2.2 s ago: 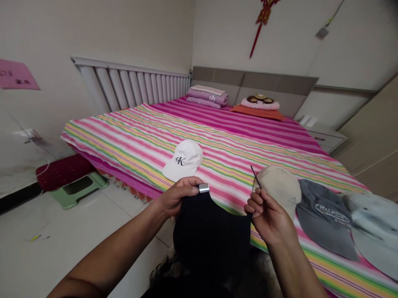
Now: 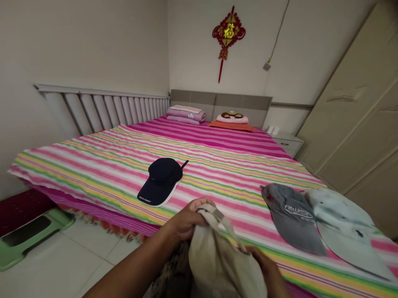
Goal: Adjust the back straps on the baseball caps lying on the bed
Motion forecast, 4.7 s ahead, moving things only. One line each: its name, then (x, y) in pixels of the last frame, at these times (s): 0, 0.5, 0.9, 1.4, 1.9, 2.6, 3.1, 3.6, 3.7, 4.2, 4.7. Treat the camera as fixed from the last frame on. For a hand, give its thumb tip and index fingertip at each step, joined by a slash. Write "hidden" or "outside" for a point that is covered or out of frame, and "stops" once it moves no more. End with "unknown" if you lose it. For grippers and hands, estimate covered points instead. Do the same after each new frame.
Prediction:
beige baseball cap: (224, 258) (229, 284) (227, 292) (225, 289) (213, 278) (160, 177) (163, 181) (165, 179) (159, 181) stops
grey 'Always' baseball cap: (294, 215) (294, 215) (294, 215) (294, 215) (294, 215) (294, 215) (294, 215) (294, 215) (288, 209) (223, 219) (216, 260)
left hand: (211, 223)/(213, 208) (203, 240)/(224, 220) (222, 238)/(228, 235) (223, 241)/(220, 236) (204, 218)/(200, 223) (154, 145)/(154, 148) (166, 177)/(165, 163) (169, 180)/(166, 167) (177, 187)/(177, 176) (202, 188)/(206, 188) (214, 232)/(223, 239)

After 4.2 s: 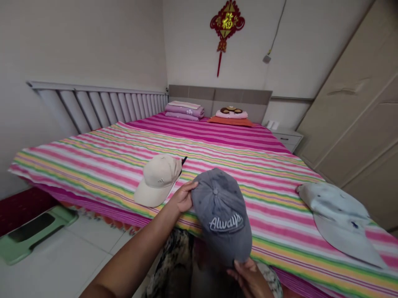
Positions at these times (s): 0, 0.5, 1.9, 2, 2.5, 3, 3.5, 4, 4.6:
grey 'Always' baseball cap: (222, 214) (214, 252) (184, 267) (182, 267) (181, 254) (180, 258) (175, 262) (171, 265) (168, 265)
left hand: (201, 184)/(205, 183) (212, 225)/(221, 233) (190, 229)/(190, 228) (189, 228)/(187, 228) (180, 228)/(180, 226) (176, 229)/(176, 231) (175, 234)/(174, 231) (171, 232)/(170, 230) (168, 234)/(168, 230)
right hand: (233, 259)/(230, 255) (235, 228)/(231, 233) (199, 239)/(190, 230) (199, 237)/(190, 228) (192, 223)/(187, 221) (186, 221)/(181, 225) (182, 228)/(179, 229) (180, 230)/(174, 227) (181, 220)/(181, 221)

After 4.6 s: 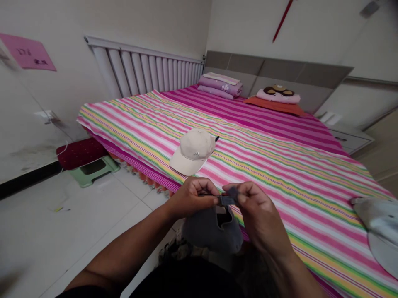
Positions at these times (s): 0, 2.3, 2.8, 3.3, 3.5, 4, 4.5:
grey 'Always' baseball cap: (213, 226) (192, 147) stops
pale blue baseball cap: (382, 230) (382, 230) (302, 206) (249, 190) (232, 185) (223, 230) (201, 241)
left hand: (222, 202)/(217, 198) (178, 189)/(178, 176) (178, 203)/(181, 192) (212, 187)/(214, 182) (209, 165)/(217, 164) (218, 214)/(232, 196) (195, 198)/(214, 189)

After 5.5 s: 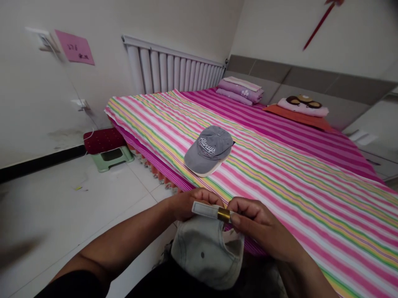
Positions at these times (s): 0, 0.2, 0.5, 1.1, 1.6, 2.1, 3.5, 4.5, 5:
pale blue baseball cap: (208, 248) (205, 248) (202, 247) (202, 221) (207, 214) (205, 174) (210, 140) (212, 148) (213, 147)
left hand: (219, 210)/(221, 216) (217, 211)/(220, 217) (219, 214)/(215, 216) (202, 181)/(205, 188) (180, 202)/(190, 201) (186, 157)/(193, 153) (203, 133)/(200, 134) (196, 148)/(194, 147) (200, 147)/(199, 150)
right hand: (230, 216)/(230, 223) (227, 216)/(228, 223) (225, 213)/(226, 220) (241, 205)/(229, 200) (241, 193)/(240, 193) (245, 149)/(245, 155) (233, 139)/(229, 141) (219, 159)/(220, 166) unknown

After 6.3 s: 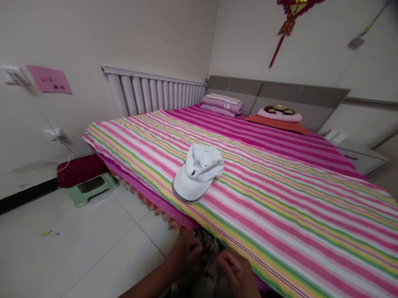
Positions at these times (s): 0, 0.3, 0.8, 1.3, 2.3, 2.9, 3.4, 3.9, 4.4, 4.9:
pale blue baseball cap: (199, 171) (199, 171) (199, 171) (199, 171) (203, 162) (235, 216) (233, 243) (235, 252) (228, 272) (226, 294)
left hand: (202, 246)/(200, 256) (223, 199)/(219, 226) (237, 191)/(231, 225) (193, 201)/(190, 207) (189, 193)/(188, 183) (199, 234)/(211, 227) (202, 220)/(208, 220) (201, 206)/(204, 203) (204, 223)/(210, 220) (226, 233)/(228, 225)
right hand: (219, 257)/(219, 270) (294, 229)/(269, 238) (311, 225)/(279, 232) (228, 239)/(225, 237) (220, 244)/(220, 252) (270, 209)/(257, 195) (272, 215)/(254, 210) (295, 252)/(265, 239) (291, 267)/(258, 250) (324, 290)/(306, 297)

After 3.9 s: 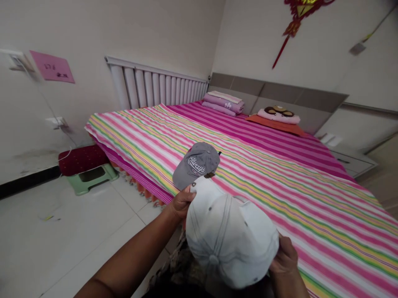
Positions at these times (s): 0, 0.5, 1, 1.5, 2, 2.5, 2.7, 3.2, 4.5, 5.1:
pale blue baseball cap: (229, 234) (223, 248) (220, 261) (213, 258) (211, 264) (212, 268) (213, 268) (214, 269) (217, 272) (216, 274)
left hand: (201, 192)/(204, 191) (204, 205)/(209, 203) (223, 210)/(225, 206) (228, 217)/(232, 199) (229, 216)/(234, 204) (230, 210)/(236, 202) (232, 213)/(238, 203) (233, 221)/(243, 205) (240, 229)/(246, 195) (243, 234)/(247, 193)
right hand: (281, 233)/(256, 224) (275, 241)/(249, 230) (298, 251)/(285, 258) (280, 225)/(271, 237) (282, 224)/(273, 242) (260, 225)/(261, 240) (256, 226)/(258, 241) (247, 220)/(250, 235) (248, 223)/(245, 234) (243, 220)/(248, 239)

